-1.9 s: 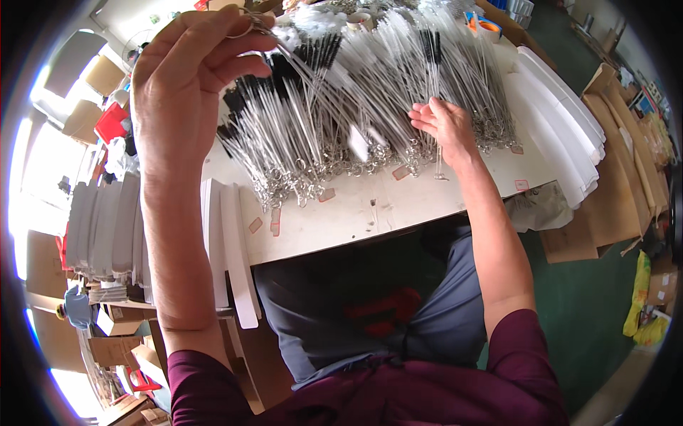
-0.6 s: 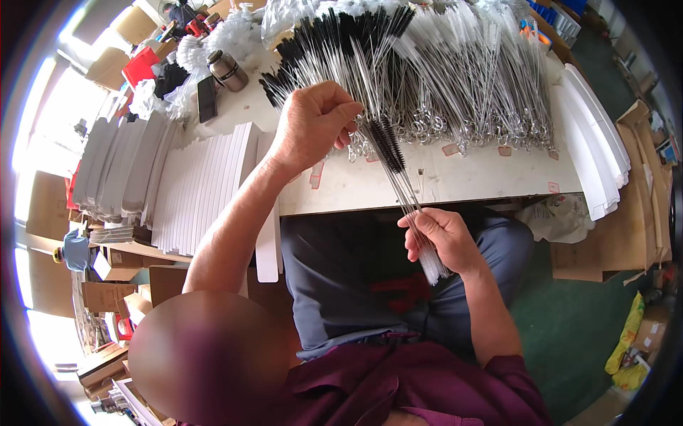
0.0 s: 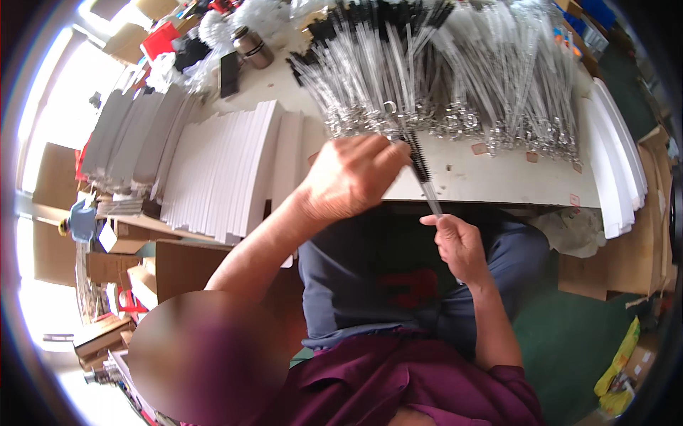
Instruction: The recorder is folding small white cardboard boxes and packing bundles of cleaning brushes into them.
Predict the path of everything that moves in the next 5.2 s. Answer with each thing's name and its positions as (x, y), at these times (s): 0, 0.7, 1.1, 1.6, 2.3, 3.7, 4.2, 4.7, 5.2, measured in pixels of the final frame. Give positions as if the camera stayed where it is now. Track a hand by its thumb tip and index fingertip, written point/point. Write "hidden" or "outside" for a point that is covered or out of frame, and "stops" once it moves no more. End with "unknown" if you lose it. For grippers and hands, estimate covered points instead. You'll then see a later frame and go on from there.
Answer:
bundle of wire cleaning brushes: (429, 194) (418, 210) (409, 220) (384, 252) (386, 250) (385, 244) (379, 246) (392, 245) (413, 260)
long white cardboard box: (287, 176) (289, 181) (278, 177) (272, 165) (272, 172) (271, 181) (275, 202) (296, 214) (322, 237)
left hand: (394, 161)/(396, 150) (303, 202)/(275, 192) (291, 201)/(295, 196) (285, 153)/(295, 141) (279, 158)/(296, 148) (285, 170)/(299, 165) (288, 192)/(307, 185) (320, 210)/(346, 210) (375, 288)/(371, 279)
right hand: (442, 220)/(424, 226) (428, 231)/(419, 241) (423, 240)/(414, 252) (408, 268)/(406, 281) (408, 261)/(412, 276) (412, 254)/(423, 256) (398, 259)/(404, 259) (367, 261)/(379, 229) (394, 279)/(402, 251)

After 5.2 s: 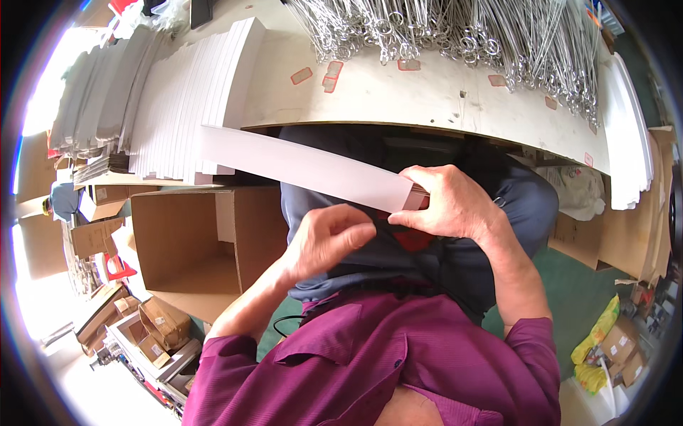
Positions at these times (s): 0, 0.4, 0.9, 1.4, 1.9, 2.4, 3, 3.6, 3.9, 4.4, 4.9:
bundle of wire cleaning brushes: (417, 198) (411, 213) (410, 198) (410, 184) (407, 186) (405, 187) hidden hidden hidden hidden hidden
long white cardboard box: (308, 167) (303, 204) (322, 220) (329, 220) (331, 220) (333, 224) (333, 229) (338, 243) (336, 243) (342, 237) (345, 237)
left hand: (372, 230)/(365, 218) (365, 229)/(379, 186) (370, 219)/(364, 187) (379, 218)/(371, 183) (376, 219)/(367, 182) (381, 221)/(374, 188) (379, 222)/(378, 182) (387, 228)/(377, 181) (386, 229)/(376, 184) (387, 231)/(378, 185) (386, 224)/(379, 187)
right hand: (395, 219)/(404, 186) (397, 239)/(405, 204) (408, 187)/(431, 144) (449, 155)/(429, 156) (429, 183)/(426, 171) (405, 189)/(420, 193) (395, 221)/(389, 211) (396, 222)/(385, 205) (395, 222)/(381, 210) (400, 217)/(388, 200) (391, 207)/(390, 189)

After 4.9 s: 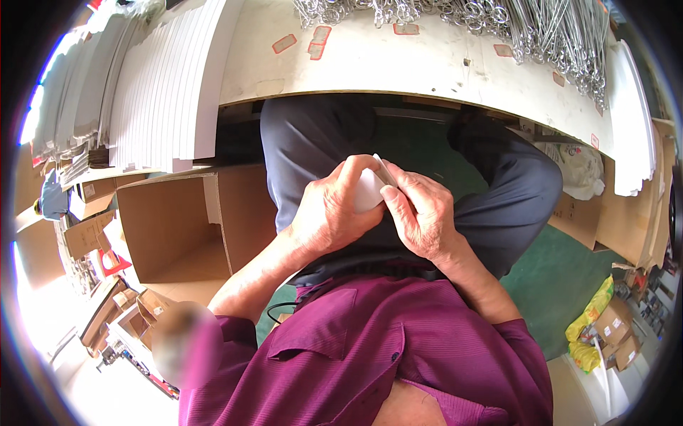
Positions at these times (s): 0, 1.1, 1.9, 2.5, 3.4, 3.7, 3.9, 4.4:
long white cardboard box: (338, 217) (346, 213) (342, 212) (259, 180) (112, 119) (113, 117) (113, 114) (107, 100)
left hand: (382, 202)/(374, 162) (384, 201)/(369, 164) (377, 199)/(363, 159) (268, 193)/(258, 177) (119, 117)/(111, 117) (116, 115)/(112, 113) (114, 114)/(112, 109) (148, 76)/(142, 58)
right hand: (388, 184)/(386, 164) (387, 170)/(387, 175) (367, 194)/(369, 162) (397, 118)/(394, 102) (405, 86)/(404, 82) (405, 86)/(404, 82) (404, 87)/(403, 84) (392, 99)/(394, 96)

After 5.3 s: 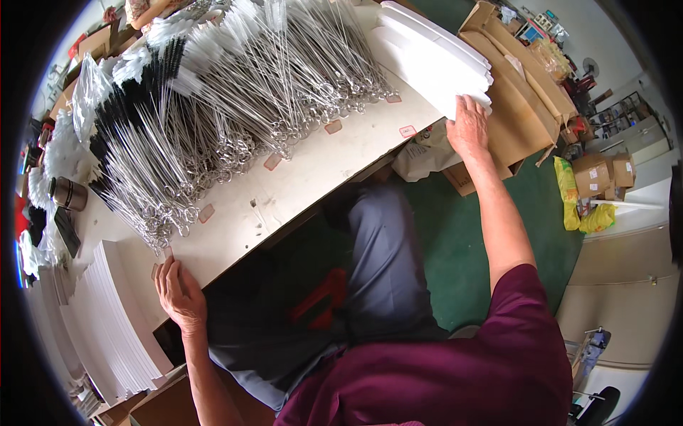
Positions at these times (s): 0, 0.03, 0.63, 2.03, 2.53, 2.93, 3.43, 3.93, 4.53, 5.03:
flat white cardboard box blank: (429, 66) (429, 67) (433, 50) (231, 262) (229, 267) (230, 269) (236, 263) (241, 252) (227, 232) (234, 240)
left hand: (180, 271)/(175, 261) (180, 270)/(175, 261) (180, 271)/(176, 261) (269, 251)/(259, 214) (273, 255)/(263, 219) (274, 257)/(264, 223) (279, 254)/(268, 220) (264, 260)/(244, 224) (237, 245)/(214, 220) (250, 254)/(219, 227)
right hand: (452, 120)/(459, 96) (452, 120)/(459, 97) (441, 109)/(456, 85) (300, 237)/(305, 203) (301, 232)/(300, 223) (305, 219)/(299, 230) (297, 247)/(276, 213) (286, 242)/(262, 211) (282, 210)/(255, 191) (283, 226)/(260, 200)

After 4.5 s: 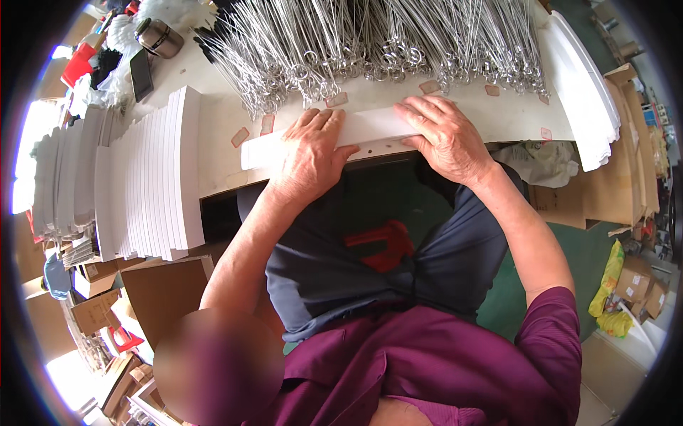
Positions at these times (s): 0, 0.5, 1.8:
flat white cardboard box blank: (347, 130) (351, 141) (358, 193)
left hand: (351, 148)/(340, 113) (358, 163)/(342, 121) (371, 214)/(362, 171)
right hand: (412, 137)/(399, 107) (407, 152)/(400, 116) (388, 195)/(375, 171)

